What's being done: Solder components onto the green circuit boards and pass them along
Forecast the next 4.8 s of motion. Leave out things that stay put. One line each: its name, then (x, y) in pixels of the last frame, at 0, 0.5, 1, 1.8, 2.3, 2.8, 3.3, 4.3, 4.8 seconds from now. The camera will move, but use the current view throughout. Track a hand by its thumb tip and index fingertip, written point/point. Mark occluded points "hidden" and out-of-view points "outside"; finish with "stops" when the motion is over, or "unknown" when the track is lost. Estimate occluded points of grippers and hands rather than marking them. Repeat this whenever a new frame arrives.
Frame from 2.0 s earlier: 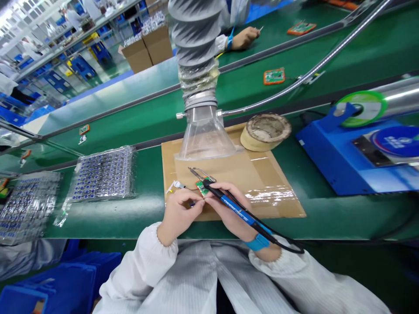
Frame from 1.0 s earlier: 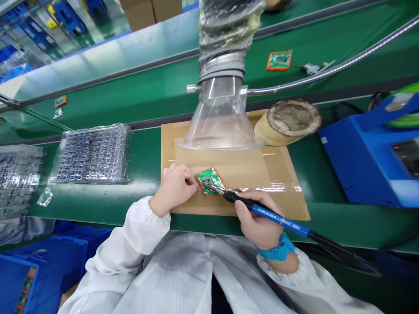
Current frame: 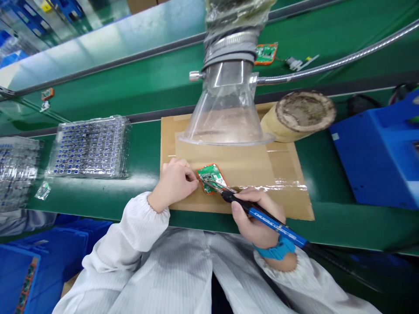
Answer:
blue soldering iron: (261, 216) (261, 216) (272, 217) (306, 210) (305, 209) (314, 211) (279, 207) (223, 203) (225, 201)
green circuit board in orange frame: (212, 178) (211, 178) (211, 178) (176, 143) (72, 90) stops
green circuit board in orange frame: (265, 54) (265, 54) hidden hidden hidden hidden (224, 181) (198, 183) (201, 181)
left hand: (193, 180)/(194, 187) (195, 181)/(194, 187) (194, 180)/(194, 187) (160, 131)/(156, 135) unknown
right hand: (232, 202)/(236, 200) (232, 201)/(235, 199) (238, 204)/(243, 199) (271, 191)/(277, 189) (273, 190)/(281, 185) (281, 192)/(289, 189) (249, 192)/(254, 185) (212, 196)/(209, 183) (213, 194)/(210, 181)

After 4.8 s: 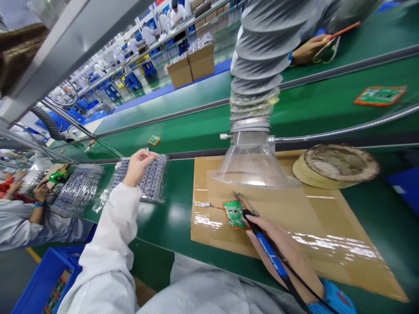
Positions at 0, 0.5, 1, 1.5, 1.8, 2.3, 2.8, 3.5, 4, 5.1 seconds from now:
blue soldering iron: (263, 242) (277, 240) (275, 237) (271, 235) (277, 229) (305, 257) (286, 256) (286, 260) (283, 258) outside
green circuit board in orange frame: (236, 214) (234, 211) (234, 211) (234, 210) (234, 212) (240, 216) (243, 218) (243, 218) (243, 218) (217, 208)
left hand: (156, 157)/(154, 161) (241, 230)/(232, 232) (241, 228)/(238, 233) (238, 227)/(235, 234) (231, 223)/(230, 228) (223, 211)/(221, 216) (223, 211)/(221, 217) (222, 211)/(221, 217) (222, 211)/(220, 217) (213, 193)/(206, 194)
right hand: (249, 232)/(245, 218) (246, 228)/(253, 216) (246, 225)/(256, 218) (243, 223)/(249, 216) (247, 219)/(254, 211) (273, 239)/(272, 234) (259, 238)/(258, 232) (259, 241)/(256, 232) (257, 241)/(256, 233) (383, 223)/(395, 209)

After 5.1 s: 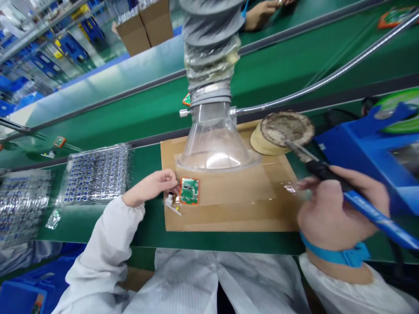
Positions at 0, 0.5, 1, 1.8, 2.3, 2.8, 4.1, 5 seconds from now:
blue soldering iron: (354, 197) (320, 212) (324, 217) (223, 216) (226, 214) (229, 214) (236, 217) (235, 215)
green circuit board in orange frame: (189, 191) (84, 135) stops
green circuit board in orange frame: (187, 99) (187, 99) (190, 134) (197, 203) (199, 205) (203, 207) (211, 204) (210, 197)
left hand: (180, 182)/(173, 184) (171, 119)/(173, 112) unknown
right hand: (316, 181)/(323, 168) (289, 195)/(295, 189) (291, 198)/(297, 191) (212, 212)/(209, 195) (214, 209)/(214, 192) (215, 208)/(217, 191) (209, 209)/(218, 198) (212, 204)/(217, 197)

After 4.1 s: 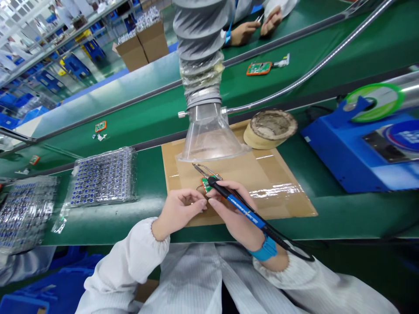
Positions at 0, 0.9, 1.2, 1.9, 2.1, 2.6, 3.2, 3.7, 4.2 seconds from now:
blue soldering iron: (234, 201) (234, 203) (262, 206) (254, 215) (253, 216) (252, 216) (253, 217) (256, 219) (285, 209)
green circuit board in orange frame: (210, 184) (212, 184) (217, 189) (218, 190) stops
left hand: (211, 202)/(206, 205) (204, 192)/(202, 197) (199, 187)/(198, 192) stops
right hand: (210, 198)/(217, 187) (213, 194)/(217, 188) (236, 196)/(239, 188) (232, 206)/(230, 200) (231, 206)/(229, 200) (231, 207)/(229, 201) (231, 208)/(230, 200) (232, 207)/(233, 202) (257, 197)/(258, 194)

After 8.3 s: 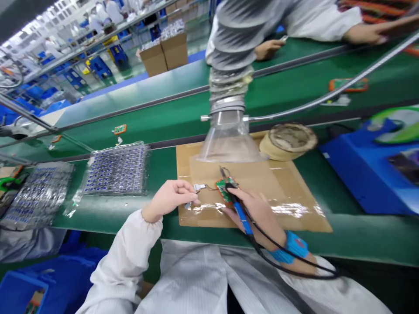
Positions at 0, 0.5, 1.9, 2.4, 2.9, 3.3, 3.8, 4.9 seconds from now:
blue soldering iron: (239, 209) (257, 208) (281, 218) (282, 218) (283, 221) (296, 223) (311, 224) hidden
green circuit board in orange frame: (226, 190) (272, 184) (244, 177) (243, 176) (243, 176) (244, 176) (245, 178) (128, 113)
left hand: (198, 197)/(191, 197) (229, 206)/(223, 206) (219, 193)/(217, 198) (219, 194)/(217, 198) (218, 194)/(218, 198) (218, 194)/(218, 198) (216, 197)/(217, 198) (135, 172)/(139, 182)
right hand: (227, 206)/(230, 192) (230, 198)/(238, 190) (256, 208)/(257, 206) (257, 208)/(258, 206) (256, 210)/(257, 208) (264, 211)/(266, 207) (279, 210)/(281, 206) unknown

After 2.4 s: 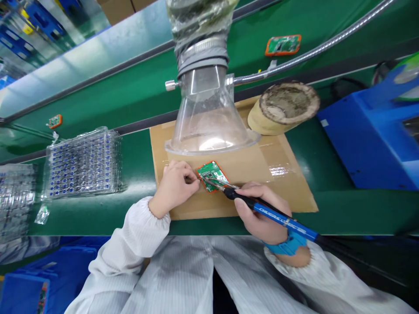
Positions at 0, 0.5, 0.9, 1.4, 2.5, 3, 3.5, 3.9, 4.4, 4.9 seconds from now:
blue soldering iron: (261, 208) (262, 211) (276, 213) (292, 213) hidden hidden (283, 202) (285, 203) (291, 209) (258, 200)
green circuit board in orange frame: (212, 176) (212, 176) (212, 176) (214, 178) (23, 95) stops
green circuit board in orange frame: (283, 45) (283, 45) (283, 45) (283, 45) (283, 45) (283, 45) (283, 45) (283, 45) (135, 100) (197, 199)
left hand: (197, 181)/(195, 187) (196, 181)/(195, 187) (196, 181)/(195, 187) (194, 185)/(194, 187) (96, 172)/(106, 182) (76, 201)/(86, 197) (67, 175)/(70, 180) (170, 113)/(169, 109) (153, 112)/(152, 121) (186, 179)/(182, 181)
right hand: (235, 197)/(236, 197) (234, 200)/(235, 199) (243, 200)/(245, 196) (258, 198)/(261, 193) unknown

